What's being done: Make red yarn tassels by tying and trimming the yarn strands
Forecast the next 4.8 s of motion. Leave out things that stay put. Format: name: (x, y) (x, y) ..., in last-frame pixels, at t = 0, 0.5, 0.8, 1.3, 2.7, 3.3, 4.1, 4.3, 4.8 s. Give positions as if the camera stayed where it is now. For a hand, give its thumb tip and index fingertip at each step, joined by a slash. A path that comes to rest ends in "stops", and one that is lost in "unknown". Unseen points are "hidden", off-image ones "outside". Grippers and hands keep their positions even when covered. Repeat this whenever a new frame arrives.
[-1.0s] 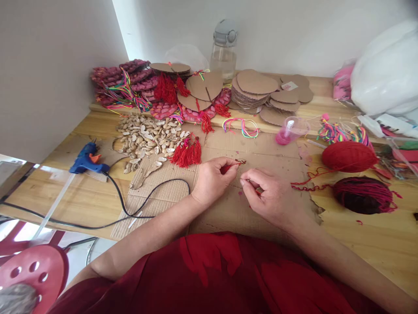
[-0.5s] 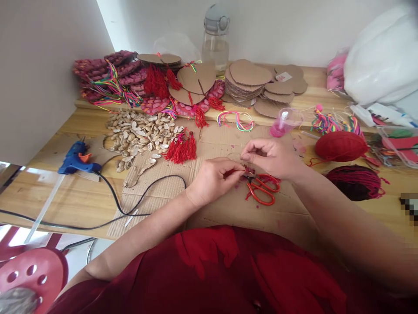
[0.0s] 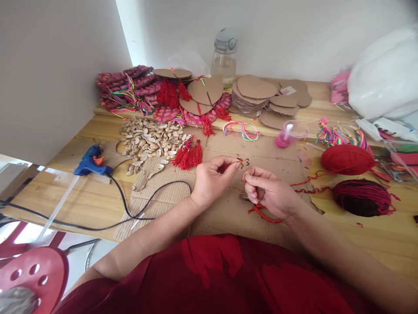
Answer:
right hand: (244, 178)/(249, 181) (243, 175)/(239, 175) (246, 162)/(247, 165) (240, 172)/(241, 175) (243, 193)/(247, 198) (254, 162)/(251, 162) (260, 160)/(261, 161) (269, 149)/(269, 151) (249, 183)/(249, 187)

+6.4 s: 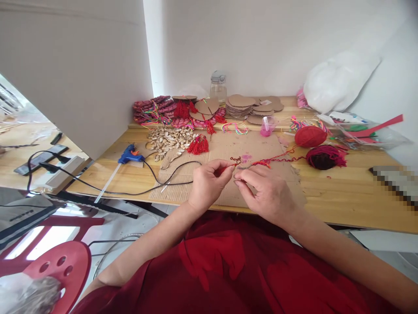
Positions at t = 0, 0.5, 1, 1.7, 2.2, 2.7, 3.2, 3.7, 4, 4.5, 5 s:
small red yarn tassel with gold thread: (234, 163) (245, 184) (240, 176) (235, 169) (234, 170) (231, 171) (229, 170) (229, 172) (229, 172) (229, 173) (232, 171)
left hand: (232, 168)/(234, 170) (240, 187)/(244, 188) (238, 181)/(239, 180) (235, 173)/(233, 177) (234, 174)/(234, 176) (234, 174)/(232, 177) (230, 174)/(231, 176) (232, 175)/(229, 177) (232, 176)/(230, 177) (232, 176)/(230, 180) (233, 173)/(232, 175)
right hand: (242, 181)/(237, 185) (247, 174)/(245, 179) (243, 186)/(246, 184) (234, 187)/(236, 188) (230, 176)/(232, 173) (231, 178)/(231, 175) (228, 182)/(230, 183) (229, 179)/(232, 183) (230, 179)/(234, 183) (229, 180)/(232, 182) (235, 179)/(236, 183)

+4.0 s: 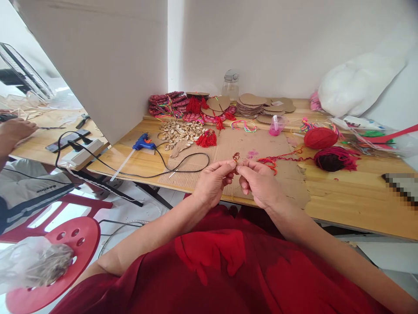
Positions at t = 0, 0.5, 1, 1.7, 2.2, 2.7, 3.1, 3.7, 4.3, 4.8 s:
small red yarn tassel with gold thread: (235, 160) (235, 161) (238, 160) (245, 156) (246, 162) (249, 163) (243, 157) (241, 156) (246, 155) (246, 156)
left hand: (238, 163)/(236, 165) (238, 163)/(235, 169) (239, 162)/(238, 165) (242, 158)/(244, 159) (243, 163)/(247, 163) (247, 163)/(247, 165) (240, 159)/(241, 159) (238, 158)/(239, 158) (244, 161)/(246, 157) (243, 162)/(245, 161)
right hand: (235, 167)/(239, 172) (234, 168)/(237, 171) (241, 168)/(241, 172) (247, 166)/(247, 173) (252, 167)/(250, 173) (250, 163)/(254, 163) (243, 167)/(246, 169) (243, 162)/(245, 163) (248, 156)/(252, 160) (248, 156)/(256, 160)

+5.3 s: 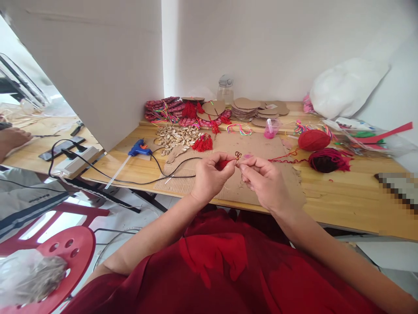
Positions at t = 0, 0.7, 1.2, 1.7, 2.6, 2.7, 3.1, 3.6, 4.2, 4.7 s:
small red yarn tassel with gold thread: (235, 158) (241, 172) (240, 164) (234, 159) (244, 172) (244, 170) (237, 160) (245, 168) (242, 168) (240, 167)
left hand: (233, 162)/(235, 161) (238, 169)/(239, 172) (234, 161)/(235, 162) (230, 159)/(232, 160) (240, 167)/(241, 171) (239, 166)/(239, 169) (231, 159)/(232, 160) (244, 167)/(241, 171) (238, 167)/(240, 167) (235, 167)/(237, 167)
right hand: (239, 166)/(241, 169) (245, 167)/(243, 173) (238, 170)/(245, 170) (236, 170)/(240, 176) (244, 157)/(248, 162) (241, 158)/(247, 162) (236, 171)/(242, 173) (245, 162)/(246, 165) (242, 171)/(247, 171) (243, 175)/(246, 181)

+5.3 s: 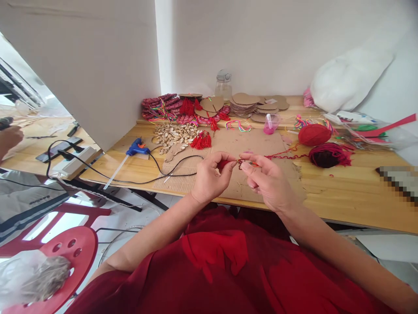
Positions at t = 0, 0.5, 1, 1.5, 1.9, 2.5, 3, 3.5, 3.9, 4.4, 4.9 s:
small red yarn tassel with gold thread: (237, 162) (242, 163) (240, 156) (240, 159) (240, 164) (241, 162) (242, 163) (240, 160) (241, 161) (250, 172) (244, 163)
left hand: (234, 162)/(235, 162) (242, 165)/(239, 167) (238, 158)/(235, 160) (237, 163)/(240, 162) (238, 158)/(240, 158) (243, 167)/(242, 165) (243, 166)/(242, 168) (239, 161)/(237, 164) (238, 163)/(237, 164) (243, 170)/(245, 173) (239, 163)/(239, 165)
right hand: (242, 164)/(241, 160) (248, 160)/(245, 161) (241, 170)/(240, 166) (240, 159)/(245, 166) (242, 161)/(245, 164) (242, 163)/(246, 165) (242, 161)/(250, 164) (240, 164)/(242, 168) (244, 166)/(243, 171) (245, 164)/(246, 167) (244, 166)/(247, 165)

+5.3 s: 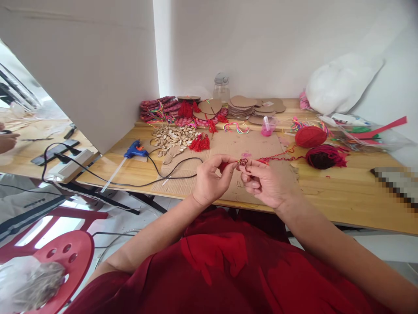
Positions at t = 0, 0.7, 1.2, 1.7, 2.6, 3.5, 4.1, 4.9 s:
small red yarn tassel with gold thread: (240, 162) (240, 163) (240, 168) (243, 170) (248, 173) (247, 172) (238, 166) (238, 167)
left hand: (235, 163)/(236, 163) (234, 163)/(236, 163) (234, 166)/(237, 167) (240, 169)/(239, 170) (242, 172)/(242, 173) (241, 172)/(241, 173) (234, 168)/(235, 167) (234, 169)/(234, 167)
right hand: (240, 171)/(243, 170) (238, 177)/(241, 184) (244, 176)/(246, 181) (245, 165)/(243, 171) (247, 164)/(248, 169) (240, 167)/(246, 173) (243, 174)/(240, 178) (239, 175)/(238, 167)

